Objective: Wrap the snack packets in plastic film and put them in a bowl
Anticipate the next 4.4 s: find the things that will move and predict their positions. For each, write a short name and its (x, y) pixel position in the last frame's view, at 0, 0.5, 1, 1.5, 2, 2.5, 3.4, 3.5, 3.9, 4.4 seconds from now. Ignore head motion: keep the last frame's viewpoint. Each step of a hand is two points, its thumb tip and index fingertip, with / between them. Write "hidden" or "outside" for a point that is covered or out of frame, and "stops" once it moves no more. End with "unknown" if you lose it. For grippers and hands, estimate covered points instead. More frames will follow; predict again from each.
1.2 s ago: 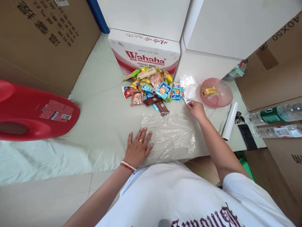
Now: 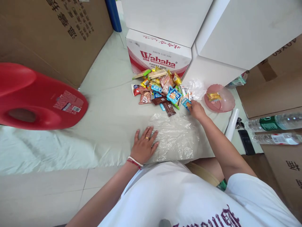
clear plastic film sheet: (176, 136) (176, 136) (176, 136) (176, 136) (174, 139) (171, 129) (171, 124) (171, 125) (175, 126) (170, 130)
stack of blue biscuit packets: (187, 104) (172, 135) (168, 134) (172, 134) (172, 131) (172, 131) (172, 131) (172, 131) (172, 131) (169, 130)
left hand: (157, 141)/(159, 131) (158, 142)/(159, 131) (159, 143)/(163, 134) (158, 143)/(160, 131) (150, 156)/(161, 148) (156, 143)/(157, 142) (154, 128)/(150, 122) (153, 127)/(150, 118) (162, 131)/(172, 127) (149, 121)/(148, 116)
right hand: (190, 107)/(190, 104) (177, 135)/(172, 134) (172, 135)/(167, 130) (174, 139)/(168, 133) (188, 158)/(185, 148) (191, 134)/(191, 136) (184, 116)/(184, 116) (177, 115)/(176, 111) (174, 115)/(173, 115) (175, 136)/(166, 133)

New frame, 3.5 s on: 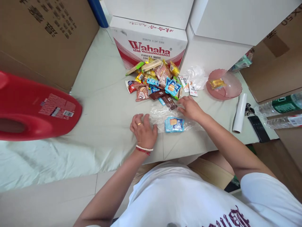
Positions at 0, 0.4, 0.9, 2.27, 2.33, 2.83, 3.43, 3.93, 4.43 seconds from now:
clear plastic film sheet: (173, 120) (177, 120) (172, 125) (172, 123) (172, 125) (226, 100) (219, 91) stops
stack of blue biscuit packets: (175, 125) (175, 125) (172, 125) (172, 127) (171, 127) (225, 100) (219, 91) stops
clear plastic film sheet: hidden hidden hidden hidden hidden hidden hidden (196, 80) (192, 111)
left hand: (154, 124)/(149, 115) (164, 127)/(174, 121) (148, 117)/(147, 112) (172, 123)/(167, 113) (171, 122)/(167, 113) (155, 131)/(152, 125) (134, 149)/(137, 146) (133, 151)/(136, 148) (152, 144)/(155, 143)
right hand: (178, 108)/(177, 104) (175, 108)/(174, 109) (178, 131)/(169, 129) (175, 126)/(171, 124) (172, 129)/(170, 123) (223, 101)/(228, 96) (222, 80)/(221, 84) (202, 79)/(200, 80) (193, 113)/(197, 114)

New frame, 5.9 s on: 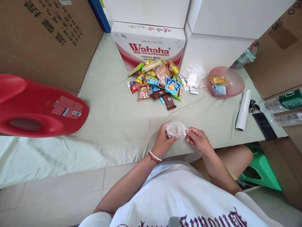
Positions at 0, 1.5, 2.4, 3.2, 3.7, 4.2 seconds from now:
clear plastic film sheet: (176, 130) (180, 125) (182, 116) (185, 126) (180, 129) (175, 130)
left hand: (179, 136)/(172, 127) (163, 124)/(163, 123) (172, 128)/(171, 132) (175, 133)/(173, 119) (169, 120)/(171, 126) (164, 127)/(167, 126)
right hand: (187, 130)/(189, 137) (199, 125)/(199, 125) (180, 127)/(179, 129) (182, 135)/(182, 137) (189, 133)/(188, 134) (187, 118)/(186, 120)

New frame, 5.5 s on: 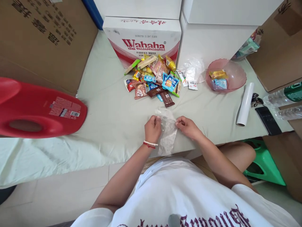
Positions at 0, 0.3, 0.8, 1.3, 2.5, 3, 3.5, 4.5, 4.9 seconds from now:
clear plastic film sheet: (167, 131) (170, 131) (166, 129) (165, 128) (174, 123) (173, 127) (173, 126) (176, 120) (174, 123)
left hand: (160, 117)/(160, 123) (164, 120)/(168, 121) (157, 118)/(162, 118) (155, 118)/(161, 117) (152, 113)/(159, 117) (149, 113)/(156, 119) (151, 120)/(146, 117) (160, 125)/(159, 115) (165, 135)/(161, 119)
right hand: (175, 122)/(176, 122) (178, 115)/(176, 115) (173, 118)/(174, 121) (176, 113)/(175, 114) (197, 106)/(201, 109) (191, 117)/(192, 111) (189, 112)/(190, 114) (192, 110)/(191, 104) (198, 130)/(194, 126)

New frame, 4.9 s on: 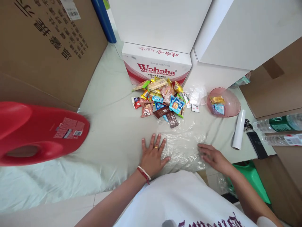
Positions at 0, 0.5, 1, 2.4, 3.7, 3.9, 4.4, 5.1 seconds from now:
clear plastic film sheet: (183, 146) (183, 146) (183, 146) (186, 148) (187, 140) (184, 141) (184, 139) (191, 139)
dark brown snack packets: (168, 116) (165, 113) (161, 114) (182, 140) (184, 139) (183, 140) (178, 139) (185, 139)
right hand: (201, 153)/(196, 148) (168, 122)/(173, 117) (167, 116)/(162, 109) (203, 163)/(200, 163) (180, 123)/(179, 121) (183, 138)/(180, 139) (185, 146)/(181, 149) (194, 136)/(192, 131)

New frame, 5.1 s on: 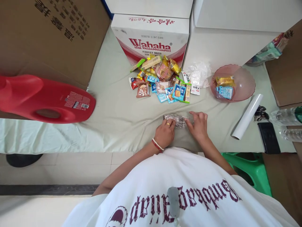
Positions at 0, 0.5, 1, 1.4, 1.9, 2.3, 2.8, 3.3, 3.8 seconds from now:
clear plastic film sheet: (178, 121) (171, 119) (166, 122) (222, 93) (233, 94) (233, 91) stops
dark brown snack packets: (175, 121) (172, 120) (166, 122) (223, 93) (234, 94) (233, 91) stops
clear plastic film sheet: hidden hidden hidden hidden hidden hidden (199, 78) (177, 120) (171, 126)
left hand: (173, 129)/(176, 121) (173, 129)/(179, 123) (166, 121)/(165, 117) (156, 127)/(154, 122) (144, 137)/(143, 132) (144, 140)/(142, 133) (143, 141)/(143, 137) (179, 128)/(178, 126) (171, 122)/(171, 126)
right hand: (186, 120)/(186, 115) (178, 117)/(176, 118) (164, 127)/(167, 120) (224, 97)/(227, 88) (227, 83)/(231, 80) (230, 73)/(232, 71) (201, 83)/(201, 84) (182, 123)/(184, 124) (173, 133)/(175, 130)

